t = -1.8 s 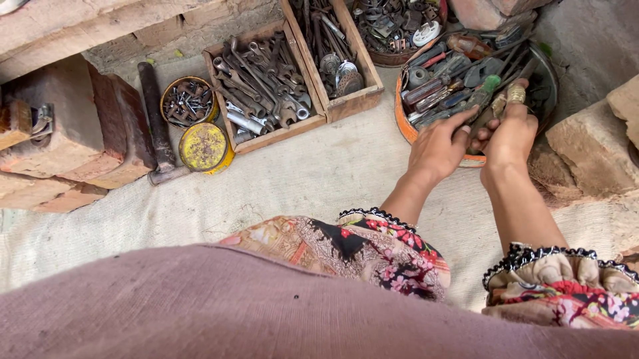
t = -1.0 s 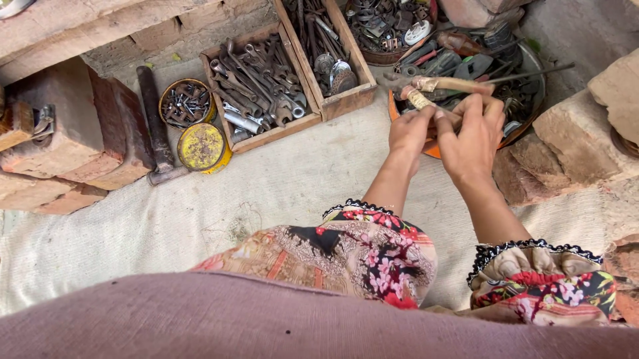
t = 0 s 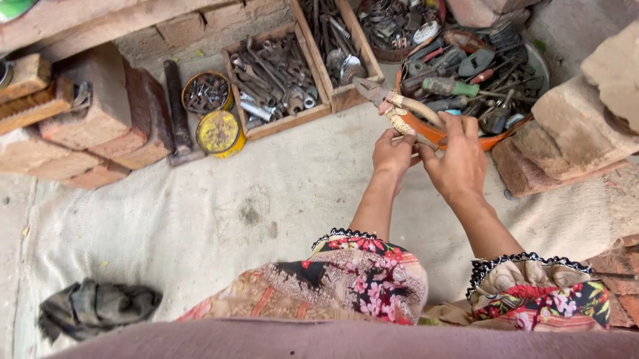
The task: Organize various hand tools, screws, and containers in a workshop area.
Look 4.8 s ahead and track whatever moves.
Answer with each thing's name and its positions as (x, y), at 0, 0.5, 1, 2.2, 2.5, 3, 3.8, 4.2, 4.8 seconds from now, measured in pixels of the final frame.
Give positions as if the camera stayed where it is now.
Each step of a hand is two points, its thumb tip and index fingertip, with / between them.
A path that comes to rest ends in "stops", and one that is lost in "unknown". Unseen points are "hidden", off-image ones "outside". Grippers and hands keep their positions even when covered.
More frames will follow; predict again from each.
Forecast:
pliers with cream wrapped handles: (395, 108) (399, 137) (422, 102) outside outside outside outside outside outside
left hand: (413, 131)/(412, 133) (416, 163)/(413, 163) (438, 136)/(435, 132) outside outside outside outside outside outside
right hand: (420, 147)/(442, 114) (427, 185)/(452, 150) (454, 163)/(487, 121) outside outside outside outside outside outside

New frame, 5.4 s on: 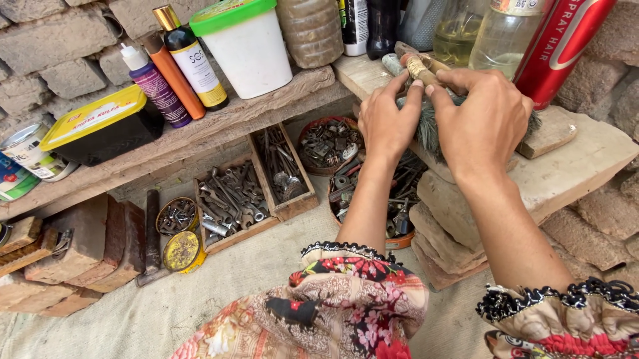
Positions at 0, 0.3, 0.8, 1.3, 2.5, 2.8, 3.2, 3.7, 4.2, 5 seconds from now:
left hand: (420, 86)/(405, 71) (423, 89)/(406, 67) (420, 90)/(406, 64) (405, 102)/(401, 87) (321, 224)/(324, 218) (308, 239)/(310, 232) (268, 265)/(270, 259) (201, 293)/(206, 288) (201, 300)/(204, 288) (135, 350)/(132, 333)
right hand: (433, 88)/(444, 75) (433, 91)/(443, 76) (439, 94)/(452, 80) (410, 111)/(411, 112) (329, 257)/(336, 238) (328, 268)/(335, 253) (294, 283)/(302, 270) (236, 300)/(248, 285) (234, 316)/(240, 293) (225, 317)/(237, 291)

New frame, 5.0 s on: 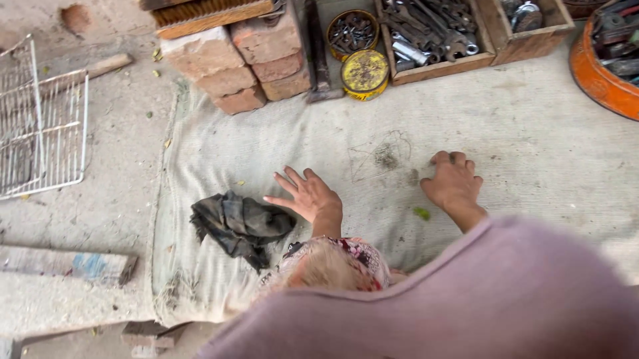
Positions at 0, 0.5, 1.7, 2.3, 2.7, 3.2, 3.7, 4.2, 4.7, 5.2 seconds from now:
dark grey rag: (241, 225) (234, 235) (500, 131) (440, 123) (439, 107) (396, 103) (393, 113) (396, 118) (424, 114) (438, 132)
round yellow lidded tin: (364, 74) (364, 74) (364, 74) (381, 67) (375, 83) (386, 91) (400, 101) (402, 108) (401, 113) (404, 116)
left hand: (318, 197)/(309, 178) (289, 223)/(272, 204) (427, 133)/(408, 119) (384, 83)/(390, 105) (372, 97)/(377, 115) (395, 138)/(372, 100) (397, 139)/(376, 98) (388, 140)/(376, 101) (407, 142)/(380, 104) (410, 143)/(380, 108)
right hand: (423, 187)/(435, 162) (412, 193)/(435, 168) (521, 106)/(527, 107) (447, 95)/(446, 93) (448, 84)/(446, 74) (396, 121)/(388, 105) (390, 126)/(390, 107) (394, 131)/(387, 116) (425, 100)/(425, 87) (416, 108)/(418, 99)

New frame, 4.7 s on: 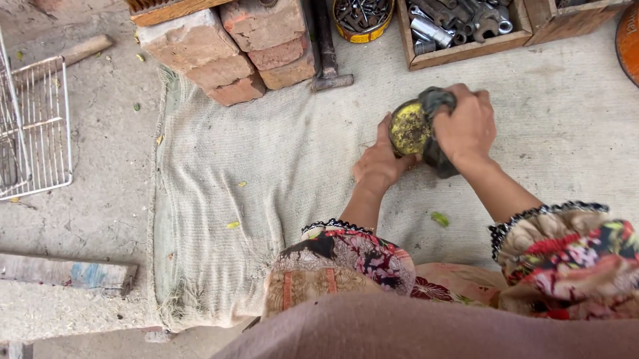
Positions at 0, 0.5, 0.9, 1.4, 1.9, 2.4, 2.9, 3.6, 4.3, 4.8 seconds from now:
dark grey rag: (439, 128) (455, 148) (439, 167) (431, 182) (432, 175) (392, 136) (388, 122) (448, 123) (577, 75) (528, 77)
round yellow lidded tin: (412, 129) (415, 131) (418, 130) (406, 144) (401, 135) (379, 85) (374, 62) stops
left hand: (419, 161)/(385, 113) (423, 161)/(385, 117) (415, 157)/(383, 119) (382, 151)/(362, 147) (387, 152)/(371, 144) (370, 102)/(344, 103) (374, 97)/(357, 88) (432, 102)/(427, 100) (485, 81)/(478, 72) (492, 101)/(486, 93)
right hand: (442, 111)/(442, 94) (430, 121)/(431, 106) (431, 148)/(460, 137) (420, 161)/(437, 165) (420, 144)/(436, 144) (390, 101)/(390, 111) (389, 95)/(389, 89) (456, 92)/(450, 82) (532, 50)/(536, 26) (553, 33)/(553, 39)

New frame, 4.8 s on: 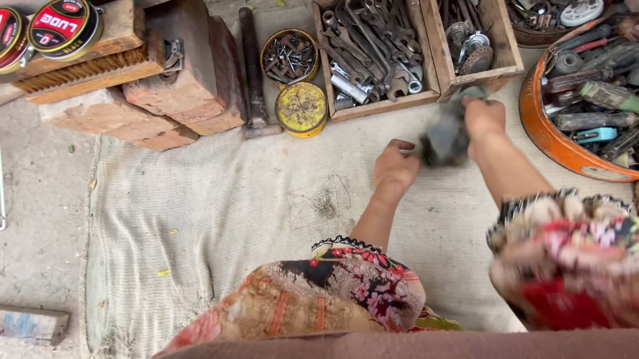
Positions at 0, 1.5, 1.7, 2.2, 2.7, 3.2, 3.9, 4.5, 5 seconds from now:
dark grey rag: (447, 134) (450, 161) (444, 165) (404, 180) (430, 184) stops
left hand: (410, 158)/(408, 148) (429, 145)/(419, 148) (450, 144)/(430, 146) (471, 149)/(452, 129) (497, 154)/(480, 129) (477, 138)/(458, 127) (497, 91)/(451, 105) (487, 117)/(446, 119) (494, 123)/(500, 79)
right hand: (462, 97)/(467, 100) (467, 155)/(463, 146) (464, 164)/(454, 160) (549, 154)/(521, 160) (578, 145)/(549, 142) (521, 98)/(488, 119) (497, 88)/(487, 93) (525, 90)/(526, 81) (534, 81)/(547, 48)

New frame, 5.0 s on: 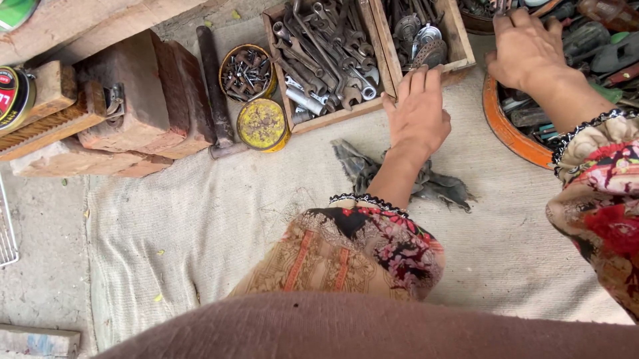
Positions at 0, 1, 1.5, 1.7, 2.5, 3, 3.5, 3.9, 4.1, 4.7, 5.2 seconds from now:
left hand: (437, 117)/(437, 68) (423, 111)/(427, 62) (411, 128)/(414, 69) (358, 141)/(332, 104) (328, 154)/(309, 120) (325, 129)/(330, 124) (311, 119)/(323, 118) (329, 121)/(339, 127) (326, 114)/(335, 123) (321, 109)/(331, 121) (330, 109)/(341, 123)
right hand: (489, 59)/(500, 19) (477, 64)/(495, 18) (455, 70)/(443, 51) (380, 126)/(370, 114) (366, 137)/(371, 105) (365, 128)/(369, 119) (371, 117)/(379, 108) (390, 94)/(379, 116) (389, 92)/(382, 112) (387, 91)/(382, 108) (394, 92)/(391, 104)

